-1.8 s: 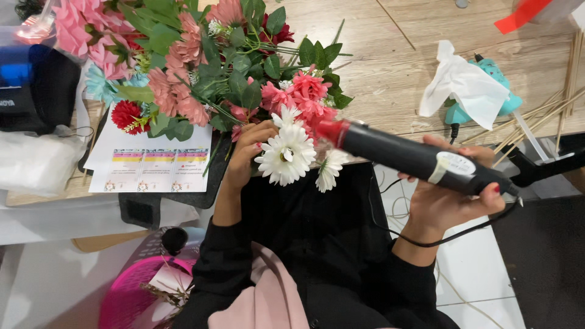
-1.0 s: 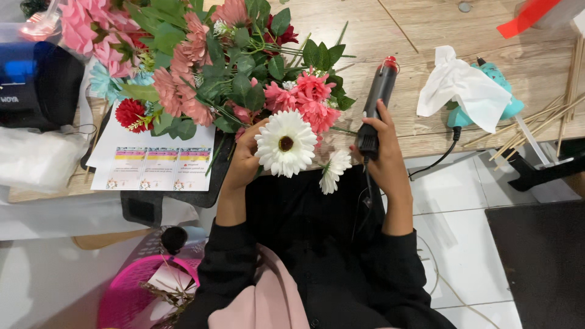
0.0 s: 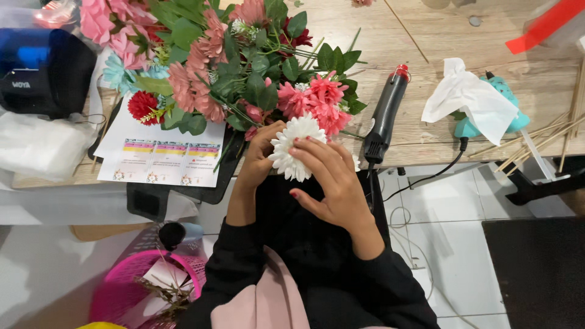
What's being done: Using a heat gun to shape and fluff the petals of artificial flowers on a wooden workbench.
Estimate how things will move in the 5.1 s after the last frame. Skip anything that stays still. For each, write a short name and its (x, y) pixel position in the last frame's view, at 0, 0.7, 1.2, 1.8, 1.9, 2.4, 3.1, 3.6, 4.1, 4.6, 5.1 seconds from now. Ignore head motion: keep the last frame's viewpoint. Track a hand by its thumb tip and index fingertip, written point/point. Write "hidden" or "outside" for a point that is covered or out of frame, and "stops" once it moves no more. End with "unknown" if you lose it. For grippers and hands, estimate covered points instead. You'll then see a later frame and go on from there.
bunch of white artificial daisies: (296, 146) (227, 206) (198, 222) (188, 222) (188, 224) (194, 227) (203, 227) (202, 228) (199, 230) (200, 229) (205, 227)
left hand: (292, 152)/(296, 144) (209, 205)/(218, 199) (184, 230)/(201, 199) (177, 233)/(196, 207) (180, 237)/(195, 214) (188, 232)/(198, 217) (198, 234)/(207, 219) (194, 231)/(201, 220) (190, 233)/(198, 224) (196, 234)/(206, 220) (197, 234)/(209, 217)
right hand: (284, 191)/(289, 149) (258, 239)/(265, 217) (203, 209)/(190, 204) (193, 248)/(176, 245) (188, 240)/(174, 218) (248, 235)/(237, 173) (218, 249)/(203, 184) (226, 230)/(221, 177) (234, 232)/(230, 184) (210, 257)/(200, 213) (219, 239)/(208, 202)

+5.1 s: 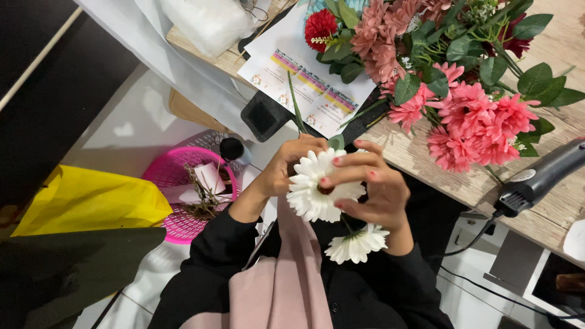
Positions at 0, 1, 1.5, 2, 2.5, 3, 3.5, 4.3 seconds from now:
black heat gun with red nozzle: (545, 175) (545, 175) (545, 175) (545, 175) (545, 175) (545, 175) (534, 165) outside
bunch of white artificial daisies: (325, 186) (327, 185) (330, 186) (345, 200) (403, 152) (477, 112) (483, 110) (479, 102)
left hand: (311, 187)/(321, 176) (274, 182)/(319, 143) (279, 177)/(319, 139) (319, 176)/(332, 150) (366, 173)/(431, 183) (473, 133)/(561, 153) (483, 135)/(520, 154) (467, 128)/(524, 133)
right hand: (332, 205)/(365, 174) (349, 189)/(392, 165) (348, 210)/(398, 184) (397, 206)/(465, 162) (517, 228)/outside outside (514, 197)/(537, 171) outside

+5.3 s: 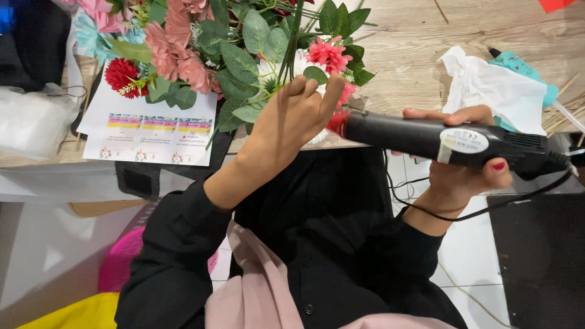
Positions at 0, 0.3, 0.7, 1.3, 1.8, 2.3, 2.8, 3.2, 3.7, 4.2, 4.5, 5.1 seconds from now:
black heat gun with red nozzle: (446, 142) (453, 129) (488, 100) (449, 83) (413, 72) stops
bunch of white artificial daisies: (285, 75) (282, 75) (252, 80) (246, 110) (236, 130) (211, 123) (224, 155) (232, 135) (295, 102) (302, 109) (306, 130) (327, 120)
left hand: (303, 97)/(331, 83) (297, 98)/(328, 94) (265, 112)/(286, 96) (242, 122)/(237, 98) (208, 132)/(210, 109) (195, 145)/(201, 127) (213, 131)/(220, 110) (234, 132)/(241, 112) (282, 145)/(262, 119) (283, 147)/(283, 132) (288, 148)/(277, 122) (272, 138)/(268, 127)
right hand: (493, 159)/(447, 122) (522, 149)/(475, 113) (555, 131)/(515, 91) (446, 100)/(467, 76) (367, 118)/(393, 78) (373, 124)/(368, 89) (264, 154)/(264, 114) (269, 179)/(276, 156) (308, 137)/(315, 121) (294, 140)/(307, 133) (308, 175)/(312, 160) (301, 147)/(302, 135)

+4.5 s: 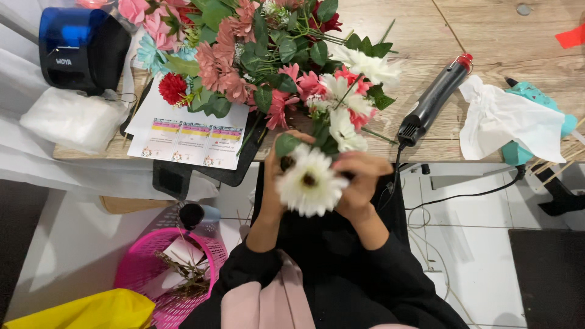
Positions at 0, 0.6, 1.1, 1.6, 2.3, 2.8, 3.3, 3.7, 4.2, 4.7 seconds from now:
black heat gun with red nozzle: (435, 99) (435, 99) (435, 99) (435, 99) (458, 103) (487, 134) (474, 174) (479, 175) (479, 167) (465, 161)
bunch of white artificial daisies: (329, 142) (349, 133) (338, 124) (337, 116) (349, 117) (349, 121) (361, 120) stops
left hand: (311, 157)/(302, 133) (297, 146)/(295, 136) (316, 158)/(319, 148) (327, 158)/(325, 142) (314, 154)/(328, 148) (314, 158)/(330, 148) (329, 144)/(339, 143) (324, 146)/(337, 150) (326, 147)/(336, 152) (327, 150)/(333, 153)
right hand: (328, 182)/(332, 170) (325, 155)/(326, 144) (332, 150)/(343, 120) (461, 133)/(443, 111) (495, 147)/(493, 119) (563, 182)/(555, 151) (572, 203)/(539, 168) (571, 202)/(539, 167) (576, 191)/(537, 157) (546, 174)/(515, 152)

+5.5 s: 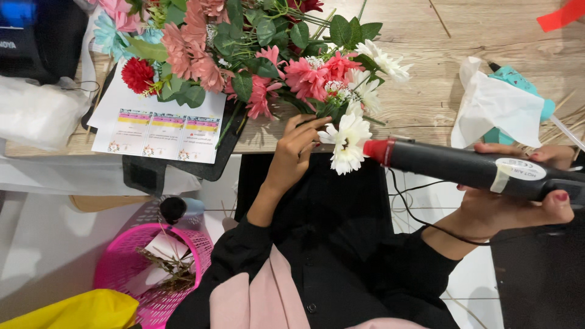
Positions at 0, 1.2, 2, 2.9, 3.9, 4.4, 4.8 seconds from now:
black heat gun with red nozzle: (478, 171) (456, 171) (458, 149) (447, 159) (460, 155) (467, 158) (455, 157)
right hand: (567, 191)/(532, 156) (539, 199)/(512, 161) (539, 155)/(504, 135) (525, 163)/(492, 142) (537, 168)/(510, 140) (554, 181)/(520, 148) (543, 177)/(506, 142)

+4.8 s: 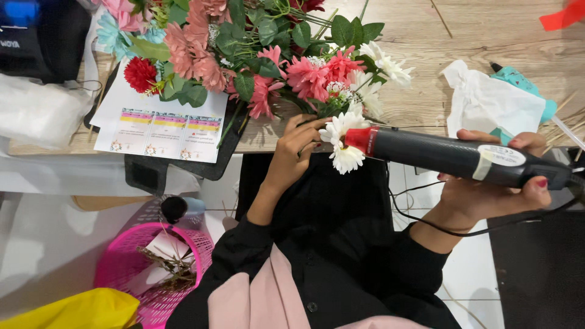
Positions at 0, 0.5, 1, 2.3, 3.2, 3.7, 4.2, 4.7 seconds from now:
black heat gun with red nozzle: (457, 156) (456, 162) (463, 169) (460, 158) (450, 162) (478, 165) (507, 170) (475, 186)
bunch of white artificial daisies: (351, 111) (351, 111) (350, 111) (351, 111) (351, 112) (351, 111) (349, 118) (367, 115)
left hand: (314, 137)/(316, 146) (314, 141)/(321, 145) (312, 137)/(317, 145) (313, 140)/(317, 147) (313, 140)/(320, 145) (316, 138)/(317, 146) (330, 121)/(324, 134) (342, 127)/(335, 131)
right hand: (546, 177)/(509, 141) (541, 179)/(506, 147) (546, 186)/(512, 154) (551, 183)/(513, 147) (548, 187)/(501, 147) (578, 193)/(530, 154) outside (578, 215)/(531, 170)

